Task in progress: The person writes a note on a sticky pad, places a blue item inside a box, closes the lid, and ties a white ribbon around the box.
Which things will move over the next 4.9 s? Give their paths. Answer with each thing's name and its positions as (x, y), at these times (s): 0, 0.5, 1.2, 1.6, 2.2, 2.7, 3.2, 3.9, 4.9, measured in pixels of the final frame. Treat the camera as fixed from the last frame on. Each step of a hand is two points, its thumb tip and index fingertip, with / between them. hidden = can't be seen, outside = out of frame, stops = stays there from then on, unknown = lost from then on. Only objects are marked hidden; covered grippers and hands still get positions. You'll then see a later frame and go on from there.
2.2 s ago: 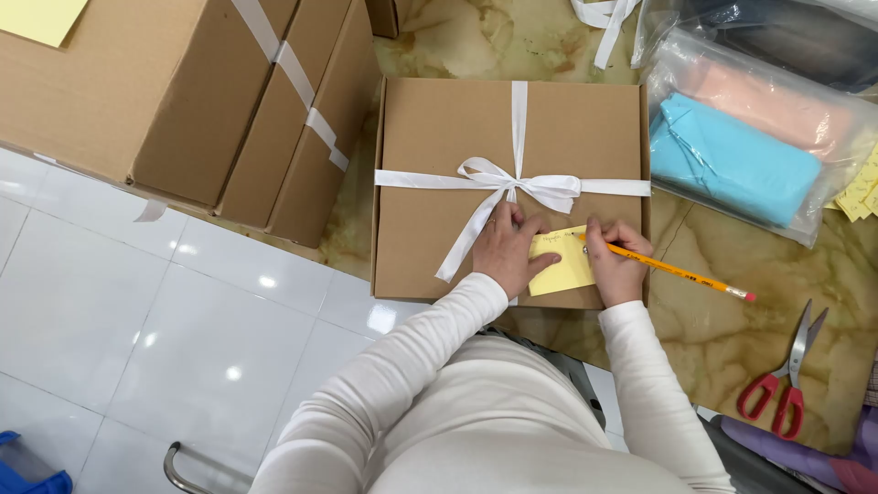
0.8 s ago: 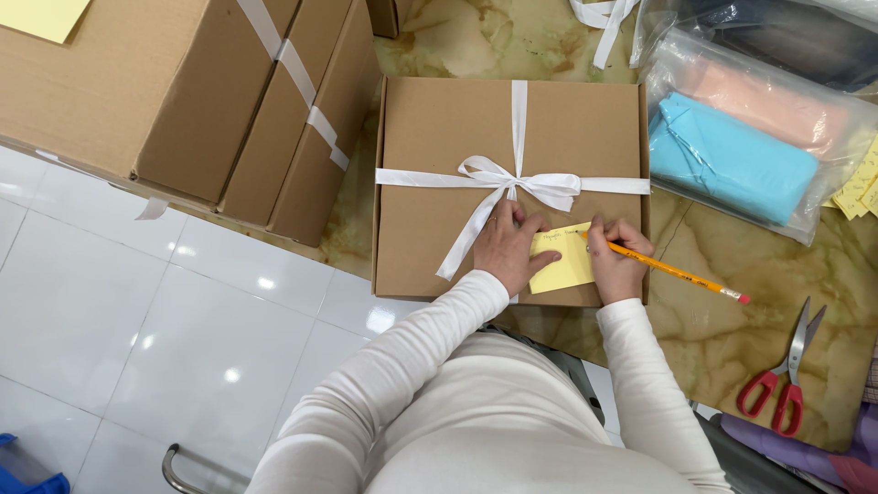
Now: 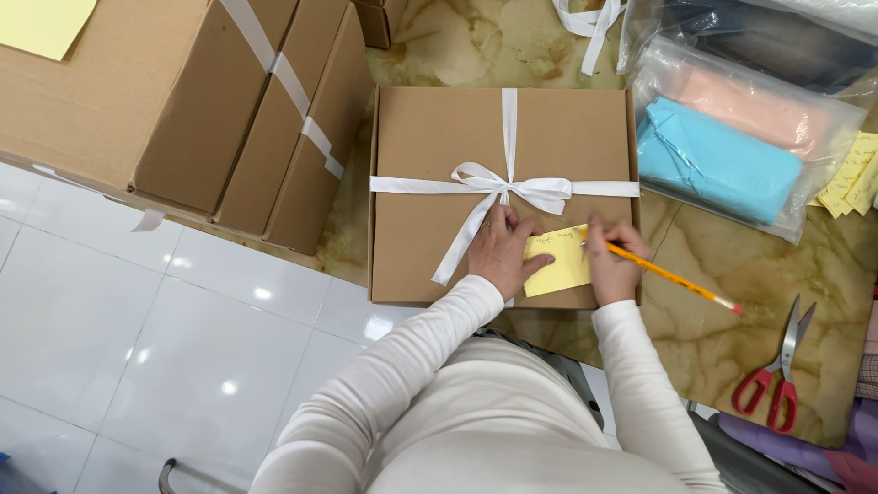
orange pencil with red eraser: (660, 273) (661, 264) (668, 264) (671, 265) (680, 268) (674, 263) (606, 303) (611, 293) (612, 292)
left hand: (550, 261)/(535, 235) (548, 260)/(533, 234) (550, 260)/(535, 235) (550, 260)/(534, 234) (551, 261)/(537, 235) (552, 260)/(536, 235) (536, 300)/(519, 241) stops
right hand: (594, 219)/(605, 247) (594, 217)/(609, 246) (601, 219)/(615, 245) (603, 218)/(617, 245) (615, 216)/(622, 244) (606, 214)/(618, 242) (544, 253)/(558, 259) (547, 245)/(558, 269) (554, 244)/(562, 268)

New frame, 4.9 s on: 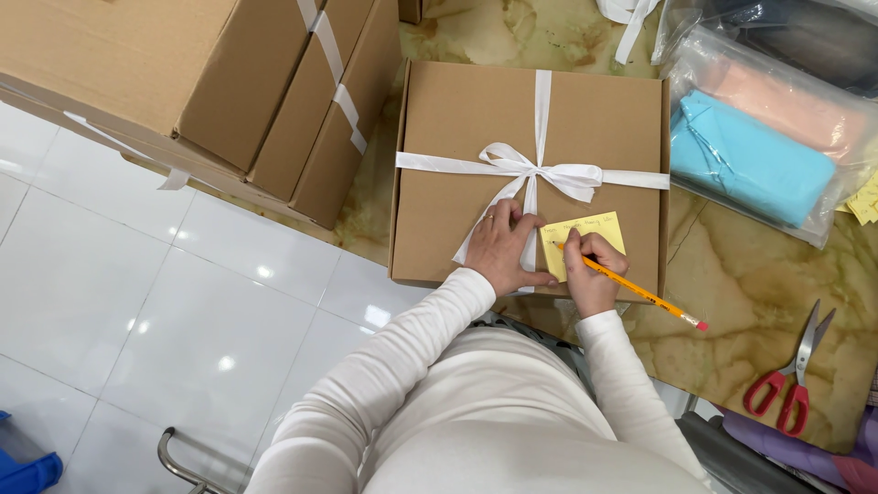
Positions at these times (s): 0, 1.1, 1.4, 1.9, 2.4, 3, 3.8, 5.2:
orange pencil with red eraser: (628, 284) (641, 281) (639, 283) (644, 285) (639, 284) (640, 286) (642, 287) (664, 283)
right hand: (573, 233)/(578, 258) (581, 230)/(591, 257) (584, 230)/(593, 258) (585, 233)/(596, 260) (584, 230)/(591, 258) (589, 230)/(597, 259) (592, 228)/(596, 256) (604, 226)/(611, 255)

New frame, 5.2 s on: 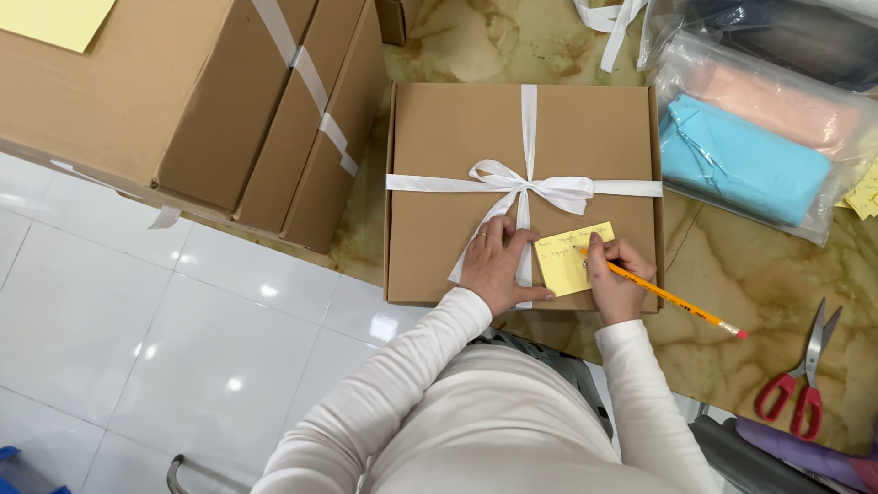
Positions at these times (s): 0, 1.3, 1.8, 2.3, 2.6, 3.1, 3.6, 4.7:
left hand: (550, 299)/(532, 240) (569, 270)/(559, 238) stops

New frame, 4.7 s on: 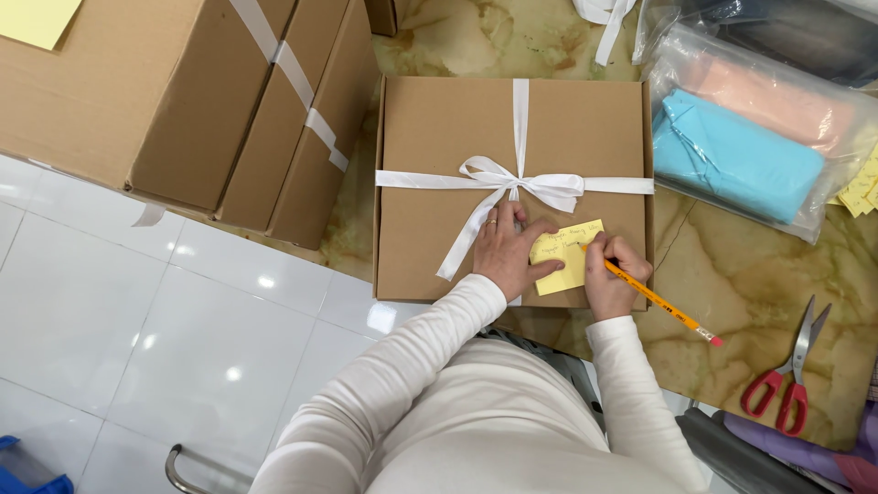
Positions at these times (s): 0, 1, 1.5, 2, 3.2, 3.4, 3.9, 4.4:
orange pencil with red eraser: (650, 294) (657, 295) (677, 283) (676, 280) (678, 279) stops
right hand: (599, 236)/(607, 264) (595, 237)/(603, 264) (612, 233)/(623, 263) (610, 231)/(621, 259) (614, 230)/(624, 257) (616, 228)/(625, 258) (616, 229)/(625, 258) (622, 224)/(631, 255)

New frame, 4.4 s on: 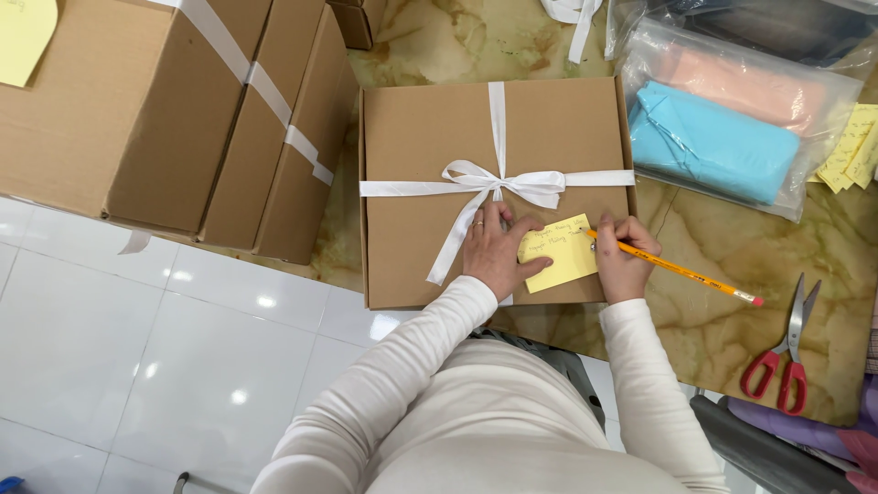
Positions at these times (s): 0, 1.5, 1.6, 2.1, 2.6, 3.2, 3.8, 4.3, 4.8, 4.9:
orange pencil with red eraser: (669, 266) (682, 268) (689, 273) (682, 253) (700, 249) stops
yellow sticky note pad: (557, 252) (560, 252) (564, 252) (562, 249) (652, 236) (737, 285) (746, 296) (748, 299) (758, 304) (745, 301)
left hand: (547, 264)/(536, 231) (548, 263)/(538, 229) (549, 263)/(540, 229) (547, 287)/(536, 224) (637, 276)/(627, 204) (730, 327)/(725, 249) (728, 335)/(713, 259) (726, 334)/(710, 261) (734, 320)/(712, 268) (721, 314)/(704, 268)
right hand: (606, 215)/(617, 245) (613, 215)/(622, 246) (628, 214)/(634, 247) (680, 230)/(690, 224) (709, 285)/(728, 285) (788, 297)/(760, 282) (802, 307)/(780, 288) (806, 311)/(785, 291) (789, 330)/(806, 294) (764, 337)/(779, 303)

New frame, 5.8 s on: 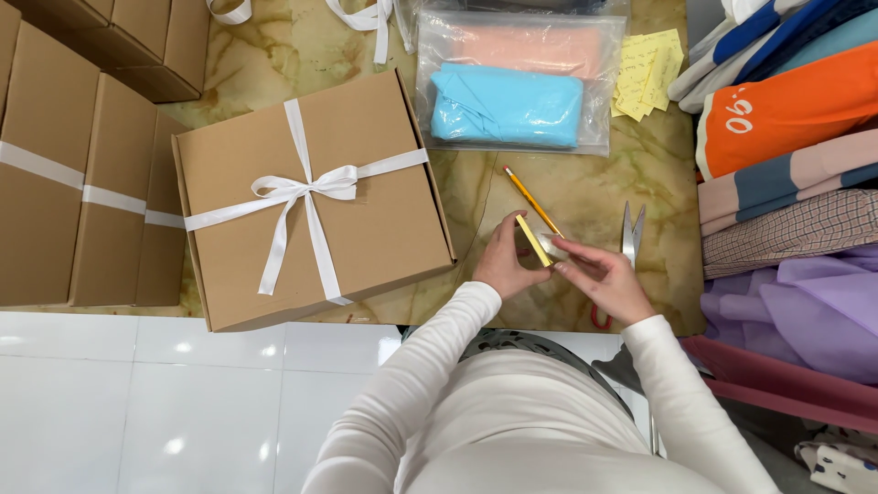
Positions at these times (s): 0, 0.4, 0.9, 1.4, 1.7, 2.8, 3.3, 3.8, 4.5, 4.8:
yellow sticky note pad: (534, 240) (536, 237) (538, 240) (551, 282) (553, 278) (579, 214) (591, 207) (601, 197) stops
handwritten yellow sticky note: hidden hidden hidden (581, 263) (582, 254) (674, 182) (662, 172) (543, 201) (370, 260) (357, 253)
left hand: (550, 274)/(523, 210) (548, 273)/(526, 207) (549, 275)/(530, 203) (540, 262)/(554, 233) (540, 256)/(552, 226) (550, 202)/(550, 178) (571, 183)/(560, 167) (510, 182)/(523, 178) (342, 229)/(357, 223) (326, 224)/(343, 218)
right hand: (561, 272)/(556, 238) (565, 266)/(553, 251) (565, 261)/(562, 250) (590, 237)/(585, 238) (604, 225)/(597, 228) (728, 170)/(722, 167) (705, 159)/(705, 160) (547, 233)/(543, 223) (401, 242)/(407, 231) (394, 237)/(404, 217)

